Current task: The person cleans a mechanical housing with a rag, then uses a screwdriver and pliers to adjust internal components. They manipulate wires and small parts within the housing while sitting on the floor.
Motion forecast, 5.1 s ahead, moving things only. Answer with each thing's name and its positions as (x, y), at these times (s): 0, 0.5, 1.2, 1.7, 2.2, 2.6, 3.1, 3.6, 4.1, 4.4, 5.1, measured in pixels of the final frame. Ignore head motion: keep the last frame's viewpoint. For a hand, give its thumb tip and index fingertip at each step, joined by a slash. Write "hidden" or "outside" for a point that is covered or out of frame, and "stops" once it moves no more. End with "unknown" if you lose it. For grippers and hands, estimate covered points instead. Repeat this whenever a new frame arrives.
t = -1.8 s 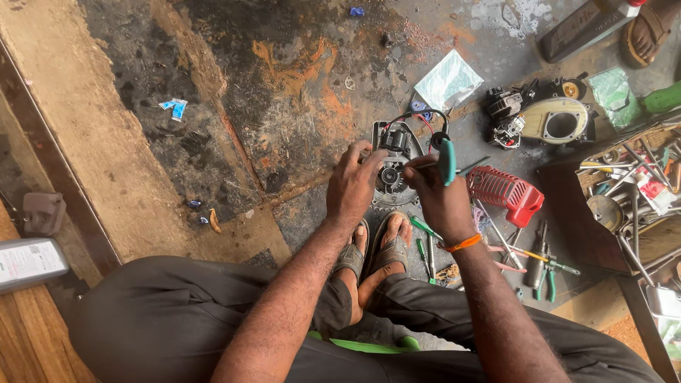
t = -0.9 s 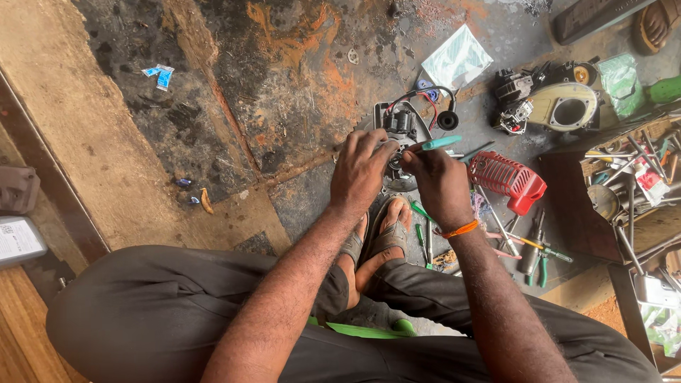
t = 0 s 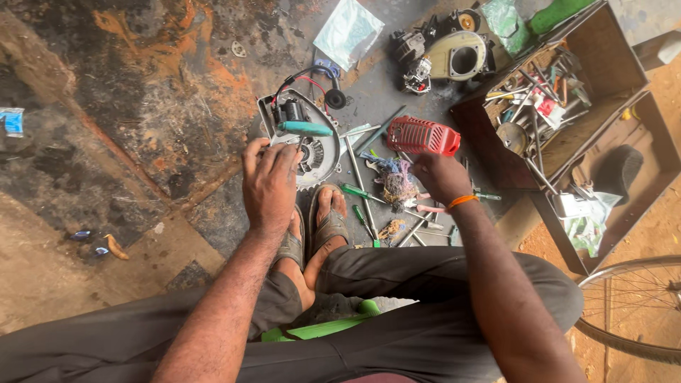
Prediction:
teal T-handle wrench: (304, 130) (286, 123) (294, 111) (297, 115) (298, 121) (303, 123) (299, 121) (286, 126) (310, 125) (320, 126) (290, 124)
pink-handled pliers: (428, 212) (434, 196) (424, 179) (407, 177) (311, 166) (315, 150) (334, 145) (302, 166) (310, 149) (312, 148) (361, 134)
right hand: (408, 175)/(411, 168) (411, 211)/(417, 197) (433, 182)/(422, 179) (410, 180)/(400, 186) (338, 158)/(353, 143) (337, 154)/(351, 141) (351, 168)/(364, 156) (333, 170)/(347, 164) (343, 160)/(358, 151) (345, 157)/(359, 154) (350, 150)/(359, 155)

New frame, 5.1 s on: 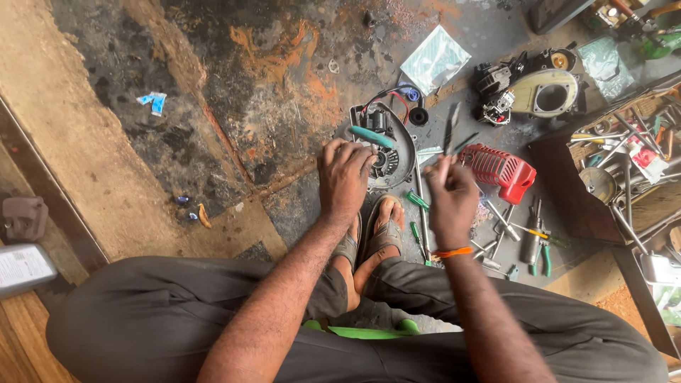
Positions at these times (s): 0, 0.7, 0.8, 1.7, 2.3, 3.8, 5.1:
teal T-handle wrench: (371, 137) (379, 134) (382, 136) (386, 140) (346, 111) (396, 147) (392, 141)
pink-handled pliers: (447, 149) (425, 162) (424, 162) (450, 148) (427, 154) (496, 140) (463, 150)
left hand: (373, 159)/(369, 151) (379, 161)/(376, 153) (380, 161)/(379, 153) (379, 163)/(376, 152) (375, 141)/(372, 138) (387, 161)/(382, 160) (391, 162)/(387, 156)
right hand: (424, 168)/(432, 175) (401, 177)/(409, 185) (401, 177)/(409, 184) (428, 163)/(435, 167) (402, 176)/(414, 171) (454, 172)/(472, 152) (448, 189)/(450, 173)

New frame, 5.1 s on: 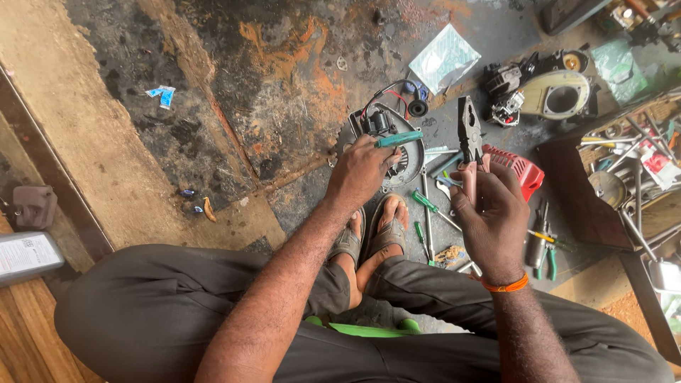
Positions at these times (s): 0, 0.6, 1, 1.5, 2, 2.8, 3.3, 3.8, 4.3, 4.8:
teal T-handle wrench: (398, 139) (400, 147) (395, 137) (368, 123) (387, 137) (388, 141) (399, 137) (396, 136) (395, 146) (400, 144)
pink-handled pliers: (470, 149) (433, 146) (453, 139) (444, 149) (443, 145) (431, 150) (470, 151) (454, 148) (433, 142) (441, 141)
left hand: (396, 160)/(392, 154) (393, 163)/(392, 157) (393, 159)/(390, 155) (380, 148)/(377, 145) (382, 156)/(378, 152) (377, 155)/(378, 155) (378, 155)/(381, 148) (378, 156)/(380, 151) (379, 161)/(381, 157) (379, 162)/(381, 158)
right hand: (453, 188)/(456, 172) (431, 188)/(440, 174) (422, 165)/(439, 150) (409, 175)/(430, 155) (411, 172)/(431, 153) (427, 195)/(436, 167) (440, 190)/(460, 156) (437, 189)/(451, 162) (434, 194)/(441, 165) (431, 191)/(439, 167)

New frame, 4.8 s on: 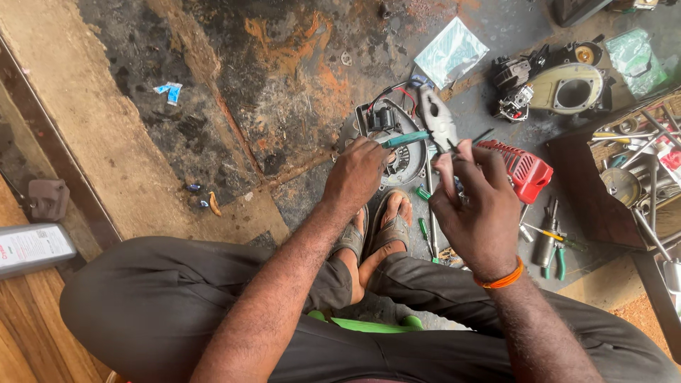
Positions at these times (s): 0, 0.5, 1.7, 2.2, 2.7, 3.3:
teal T-handle wrench: (404, 139) (382, 131) (508, 149) (451, 202) (451, 196) (530, 146)
pink-handled pliers: (444, 136) (460, 149) (437, 203) stops
grey metal engine housing with ignition coil and wires: (394, 148) (394, 148) (390, 143) (387, 139) (396, 135) (455, 139)
left hand: (383, 158)/(385, 153) (385, 154)/(383, 149) (394, 169)/(351, 138) (379, 156)/(359, 146) (376, 132)/(372, 129) (409, 133)/(414, 134)
right hand: (434, 186)/(442, 162) (452, 194)/(453, 173) (484, 154)/(473, 159) (442, 213)/(447, 215) (438, 205)/(439, 211) (538, 162)/(513, 171)

